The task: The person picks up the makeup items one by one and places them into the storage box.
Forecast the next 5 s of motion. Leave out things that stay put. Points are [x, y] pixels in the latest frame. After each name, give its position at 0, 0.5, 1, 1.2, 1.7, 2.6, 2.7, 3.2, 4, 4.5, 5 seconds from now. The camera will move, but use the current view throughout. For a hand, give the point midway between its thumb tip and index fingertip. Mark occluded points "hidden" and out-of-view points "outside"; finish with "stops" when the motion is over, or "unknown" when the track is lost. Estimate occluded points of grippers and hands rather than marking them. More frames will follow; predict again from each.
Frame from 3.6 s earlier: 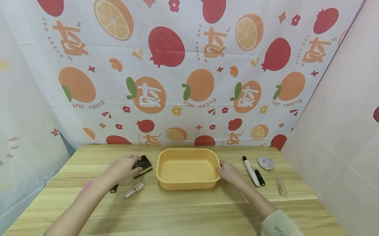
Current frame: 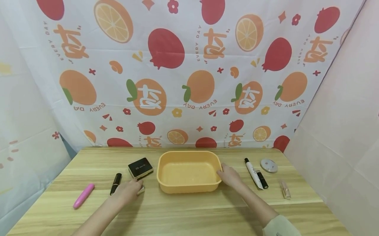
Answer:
clear pink lip gloss tube with silver cap: hidden hidden hidden [141, 188] [141, 186] [142, 180] [142, 179] [142, 176] [145, 174] [147, 173] [149, 171]

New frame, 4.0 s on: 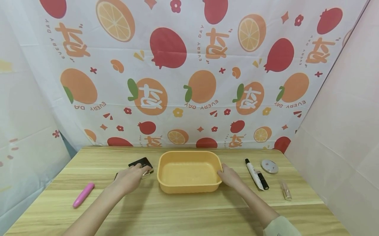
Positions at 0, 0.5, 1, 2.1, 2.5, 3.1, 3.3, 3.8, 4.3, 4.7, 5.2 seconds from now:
clear pink lip gloss tube with silver cap: [146, 174] [148, 173] [150, 171] [157, 169] [159, 168] [162, 168] [162, 168] [164, 168] [167, 168] [169, 168] [171, 169]
left hand: [135, 174] [137, 173] [139, 172] [145, 169] [147, 169] [150, 168] [151, 168] [153, 168] [156, 167] [157, 167] [160, 169]

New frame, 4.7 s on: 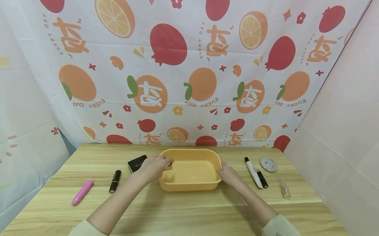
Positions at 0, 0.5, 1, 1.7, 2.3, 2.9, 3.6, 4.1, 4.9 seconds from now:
clear pink lip gloss tube with silver cap: [168, 166] [170, 167] [173, 168] [176, 168] [178, 169] [178, 169] [183, 177] stops
left hand: [157, 165] [159, 167] [161, 168] [165, 168] [167, 169] [167, 170] [166, 170] [164, 169] [162, 165]

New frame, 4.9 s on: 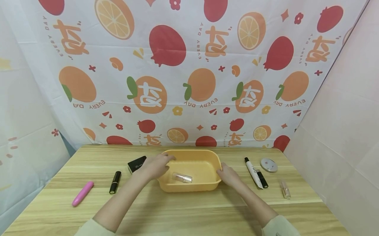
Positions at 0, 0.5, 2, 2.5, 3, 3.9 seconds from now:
left hand: [162, 165] [159, 162] [141, 158] [140, 161] [140, 165] [138, 168]

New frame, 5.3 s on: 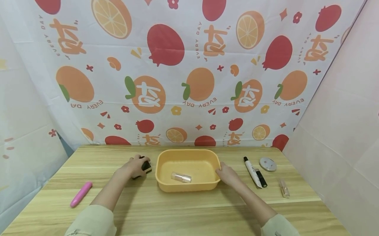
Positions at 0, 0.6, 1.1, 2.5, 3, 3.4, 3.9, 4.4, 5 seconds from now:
black square compact with gold trim: [141, 167] [140, 168] [140, 166] [143, 162] [147, 161] [149, 161] [153, 160] [155, 161] [161, 161]
left hand: [138, 169] [135, 171] [136, 170] [139, 164] [144, 163] [147, 162] [152, 163] [154, 162] [159, 162]

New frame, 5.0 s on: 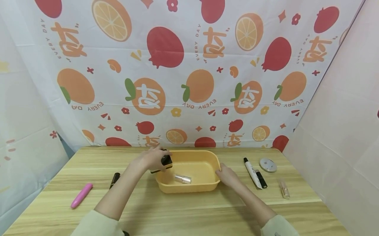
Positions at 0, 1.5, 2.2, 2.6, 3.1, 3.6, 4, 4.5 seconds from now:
black square compact with gold trim: [161, 162] [167, 163] [168, 163] [168, 163] [170, 163] [170, 164] [173, 164] [175, 164]
left hand: [159, 163] [165, 166] [166, 167] [167, 166] [168, 166] [168, 168] [170, 168] [174, 168]

